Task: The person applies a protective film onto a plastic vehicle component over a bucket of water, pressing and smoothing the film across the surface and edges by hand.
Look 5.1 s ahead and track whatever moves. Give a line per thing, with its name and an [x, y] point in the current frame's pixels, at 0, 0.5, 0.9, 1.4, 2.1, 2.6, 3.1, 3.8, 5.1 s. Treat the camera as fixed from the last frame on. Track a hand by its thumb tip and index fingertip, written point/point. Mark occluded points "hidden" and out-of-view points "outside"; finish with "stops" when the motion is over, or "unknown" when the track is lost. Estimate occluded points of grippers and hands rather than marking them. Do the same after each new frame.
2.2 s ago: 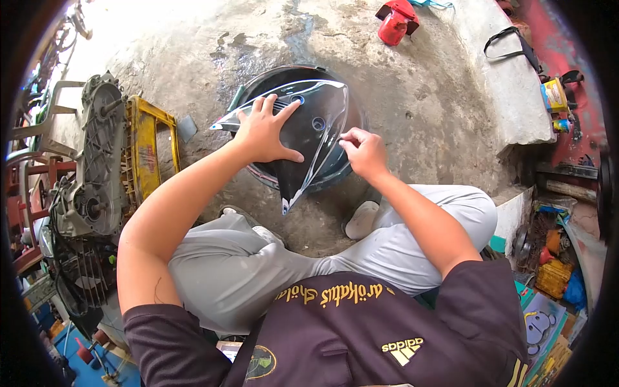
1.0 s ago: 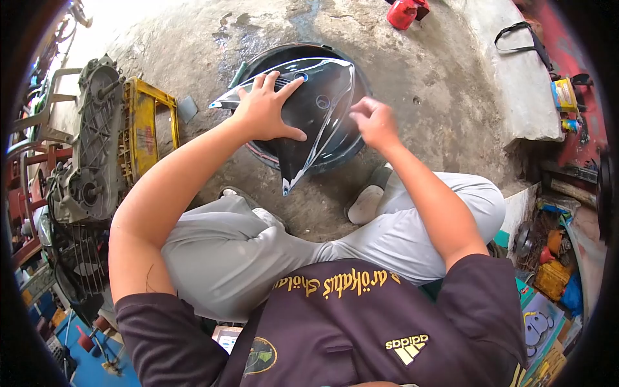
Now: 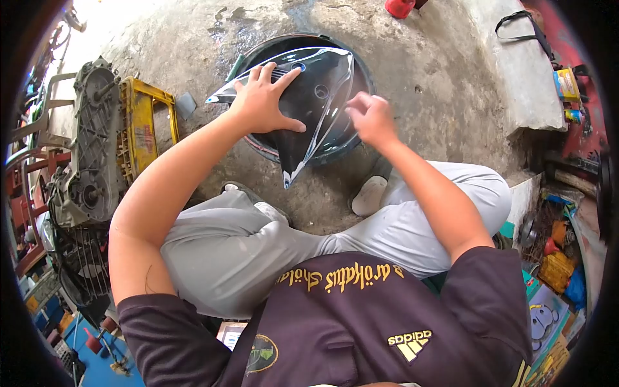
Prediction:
left hand: [298, 129]/[299, 69] [297, 128]/[297, 70] [298, 128]/[298, 69] [298, 128]/[298, 69] [297, 128]/[297, 70] [297, 124]/[296, 75] [293, 119]/[312, 93] [290, 122]/[311, 102] [314, 136]/[324, 91]
right hand: [350, 108]/[353, 106] [346, 114]/[347, 112] [351, 102]/[354, 101] [352, 104]/[354, 101] [347, 109]/[349, 106] [351, 99]/[354, 97] [361, 95]/[363, 91] [352, 126]/[348, 124] [359, 116]/[361, 111]

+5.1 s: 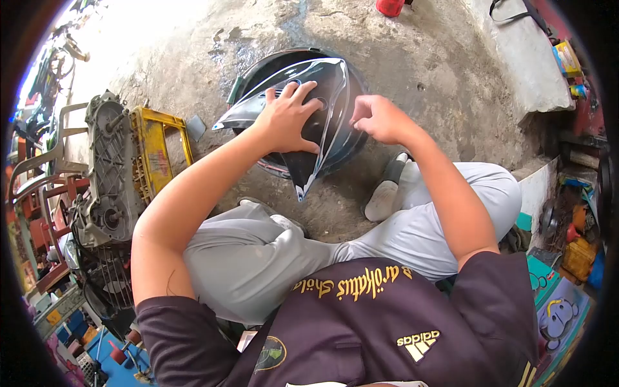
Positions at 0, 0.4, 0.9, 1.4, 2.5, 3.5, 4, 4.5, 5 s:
right hand: [356, 124]/[357, 119] [352, 110]/[353, 105] [350, 114]/[352, 110] [347, 117]/[347, 112] stops

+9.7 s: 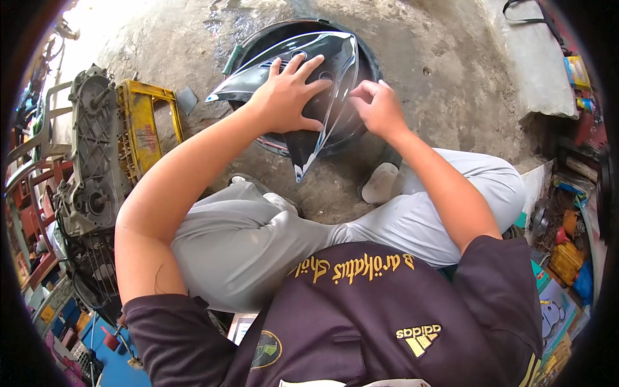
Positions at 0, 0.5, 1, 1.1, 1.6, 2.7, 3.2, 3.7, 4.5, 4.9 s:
right hand: [351, 100]/[354, 100] [360, 92]/[359, 91] [358, 90]/[358, 87] [356, 93]/[355, 91] [358, 92]/[355, 90] [359, 89]/[350, 78] [361, 88]/[352, 77] [357, 88]/[350, 78] stops

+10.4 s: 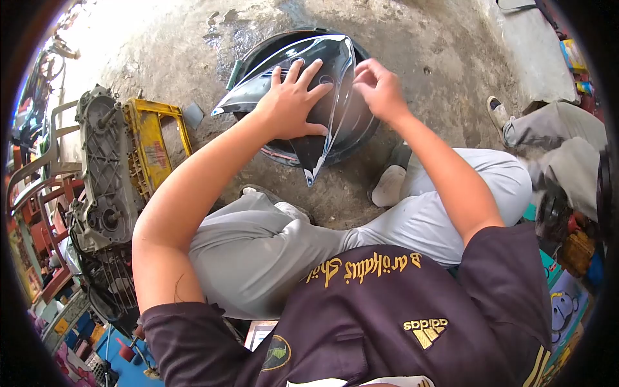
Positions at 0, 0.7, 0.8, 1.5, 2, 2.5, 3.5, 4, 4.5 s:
right hand: [357, 86]/[358, 74] [356, 92]/[358, 74] [356, 91]/[358, 74] [354, 92]/[364, 89] [353, 91]/[364, 89] [355, 91]/[366, 88] [354, 90]/[361, 75] stops

